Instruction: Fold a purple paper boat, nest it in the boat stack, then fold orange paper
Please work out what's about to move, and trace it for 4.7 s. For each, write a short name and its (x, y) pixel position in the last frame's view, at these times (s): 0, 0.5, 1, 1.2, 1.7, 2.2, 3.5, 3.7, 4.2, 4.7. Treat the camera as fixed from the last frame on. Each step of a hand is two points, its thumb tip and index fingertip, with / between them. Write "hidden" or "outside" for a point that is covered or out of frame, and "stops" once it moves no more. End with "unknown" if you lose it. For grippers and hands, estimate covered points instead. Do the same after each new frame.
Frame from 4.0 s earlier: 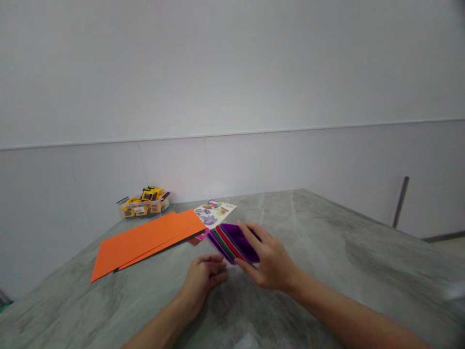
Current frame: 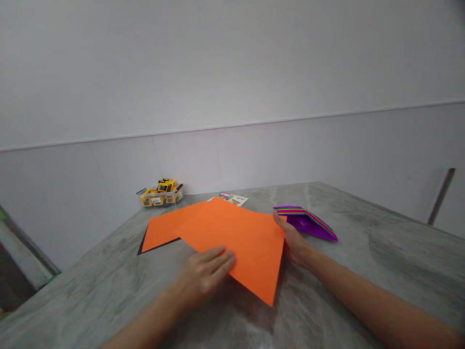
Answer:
orange paper sheet: (234, 240) (235, 261) (230, 253) (226, 222) (245, 254) (248, 282) (238, 296) (237, 299) (232, 297) (230, 298)
left hand: (221, 273)/(235, 261) (198, 237)/(196, 238) (190, 230)/(192, 232) (183, 231)/(188, 226) (211, 298)/(227, 302) (223, 330)/(236, 348) (209, 302)/(214, 295) (210, 300)/(214, 299) (213, 298)/(213, 305) (213, 298)/(213, 307)

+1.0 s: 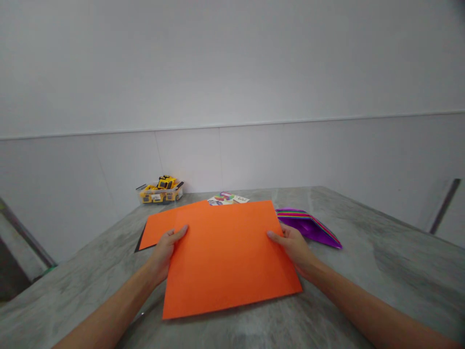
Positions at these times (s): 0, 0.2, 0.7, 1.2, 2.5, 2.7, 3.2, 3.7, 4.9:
orange paper sheet: (232, 255) (231, 223) (251, 258) (257, 291) (246, 304) (246, 308) (243, 308) stops
left hand: (191, 229)/(193, 230) (184, 230)/(189, 224) (211, 301)/(228, 307) (222, 336)/outside (208, 304)/(213, 297) (210, 303)/(214, 302) (212, 301)/(212, 307) (213, 300)/(212, 310) (213, 301)/(210, 312)

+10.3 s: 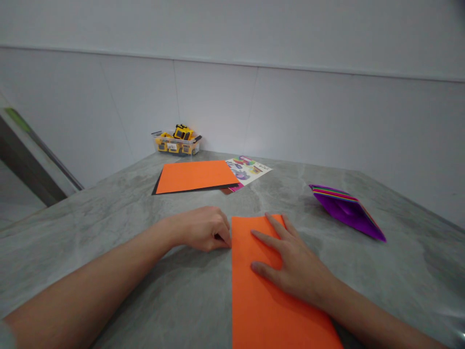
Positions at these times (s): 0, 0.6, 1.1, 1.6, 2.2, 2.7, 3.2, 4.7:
left hand: (229, 245)/(228, 255) (229, 246)/(227, 256) (230, 245)/(228, 256) (229, 246)/(229, 255) (227, 246)/(223, 258) (245, 281)/(229, 258) (244, 287)/(243, 246) (238, 317)/(245, 242)

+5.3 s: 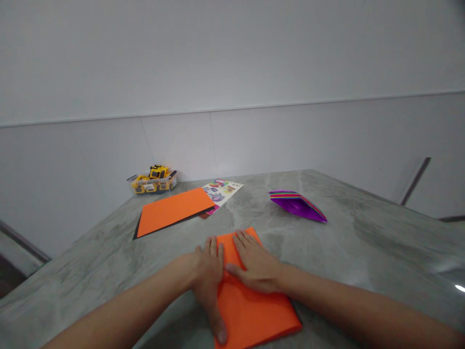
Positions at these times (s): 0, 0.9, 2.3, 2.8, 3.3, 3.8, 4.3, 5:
orange paper sheet: (246, 283) (246, 282) (247, 283) (248, 276) (253, 253) (252, 257) (248, 237) (247, 241)
left hand: (226, 333)/(227, 248) outside/(225, 246) (220, 348)/(224, 246) (219, 277)/(216, 235) (225, 252)/(225, 268) (227, 263)/(231, 277) (226, 267)/(232, 281) (228, 277)/(236, 293)
right hand: (226, 270)/(234, 238) (240, 305)/(239, 261) (239, 279)/(240, 245) (251, 253)/(253, 223) (259, 231)/(256, 220) (257, 233)/(254, 224) (257, 233)/(253, 226) (256, 235)/(251, 227)

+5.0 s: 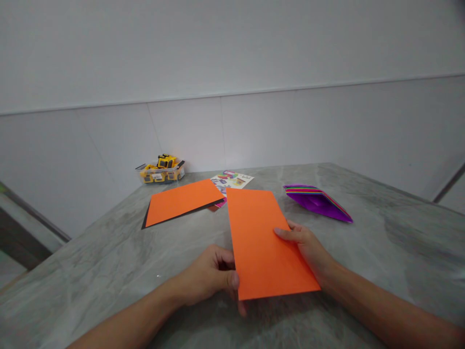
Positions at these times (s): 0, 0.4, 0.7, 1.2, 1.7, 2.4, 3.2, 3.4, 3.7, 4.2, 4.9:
orange paper sheet: (262, 238) (264, 235) (252, 219) (244, 201) (243, 205) (249, 206) (261, 206) (265, 207) (270, 217) (255, 212) (283, 215)
left hand: (243, 282)/(251, 297) (252, 277)/(248, 301) (243, 251)/(238, 278) (229, 236)/(218, 253) (229, 241)/(215, 257) (223, 237)/(230, 257) (271, 279)/(260, 306) (272, 285)/(264, 305) (264, 294)/(257, 311) (238, 275)/(222, 285) (228, 238)/(216, 253)
right hand: (272, 232)/(265, 223) (274, 231)/(269, 220) (270, 227)/(264, 229) (270, 234)/(289, 265) (274, 240)/(293, 276) (269, 233)/(281, 270) (265, 256)/(276, 288) (263, 266)/(271, 303) (270, 266)/(289, 295) (284, 234)/(305, 267) (272, 266)/(265, 267)

